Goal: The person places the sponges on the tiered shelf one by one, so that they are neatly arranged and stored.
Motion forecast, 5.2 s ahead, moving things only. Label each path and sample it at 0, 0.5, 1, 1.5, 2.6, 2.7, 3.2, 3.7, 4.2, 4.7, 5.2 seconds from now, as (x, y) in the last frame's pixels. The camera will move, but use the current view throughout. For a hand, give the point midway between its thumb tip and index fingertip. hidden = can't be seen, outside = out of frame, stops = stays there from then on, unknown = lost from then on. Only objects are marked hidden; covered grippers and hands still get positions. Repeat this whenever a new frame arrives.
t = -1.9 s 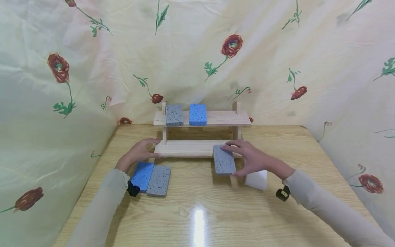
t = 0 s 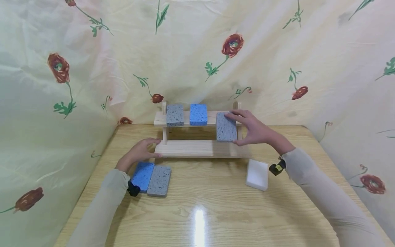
gray speckled sponge: (226, 127) (228, 123) (229, 117) (228, 114) stops
right hand: (237, 129) (237, 124) (239, 119) (238, 115) (236, 113) (236, 113) (235, 114) stops

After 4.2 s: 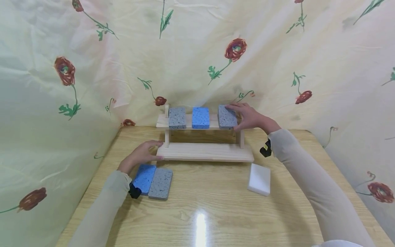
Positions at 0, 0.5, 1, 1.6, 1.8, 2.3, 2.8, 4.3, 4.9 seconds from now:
right hand: (236, 118) (235, 118) (235, 119) (236, 119) (236, 119) (237, 120) (242, 123) (267, 160) (268, 174)

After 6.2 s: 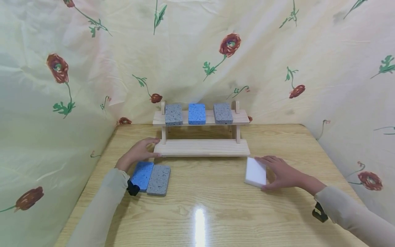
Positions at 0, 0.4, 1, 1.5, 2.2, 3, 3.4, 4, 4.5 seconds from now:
white sponge: (256, 172) (256, 171) (254, 171) (254, 170) (256, 168) (254, 166) (253, 164) (248, 157) (240, 152)
right hand: (264, 173) (264, 172) (263, 171) (263, 170) (264, 168) (263, 166) (262, 163) (258, 156) (250, 153)

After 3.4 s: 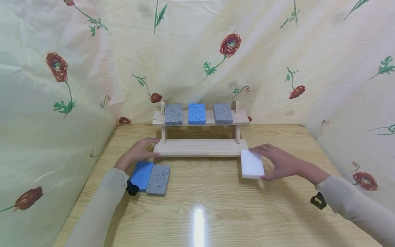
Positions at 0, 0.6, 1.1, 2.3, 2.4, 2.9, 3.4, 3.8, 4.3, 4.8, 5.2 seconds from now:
white sponge: (252, 164) (248, 157) (240, 153) (220, 146) (218, 146) (209, 146) (203, 146) (198, 145) (194, 145) (189, 145) (185, 145)
right hand: (262, 163) (258, 157) (250, 153) (230, 147) (228, 147) (220, 147) (213, 146) (208, 146) (204, 144) (198, 145) (194, 144)

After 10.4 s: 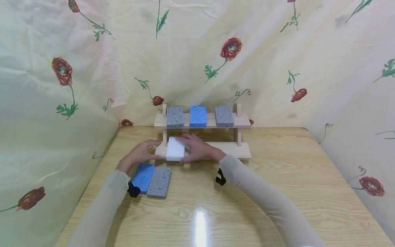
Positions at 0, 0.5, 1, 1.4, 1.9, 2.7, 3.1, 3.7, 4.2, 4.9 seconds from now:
right hand: (185, 149) (185, 148) (181, 154) (178, 165) (175, 177) (171, 183) (171, 184) (170, 183) stops

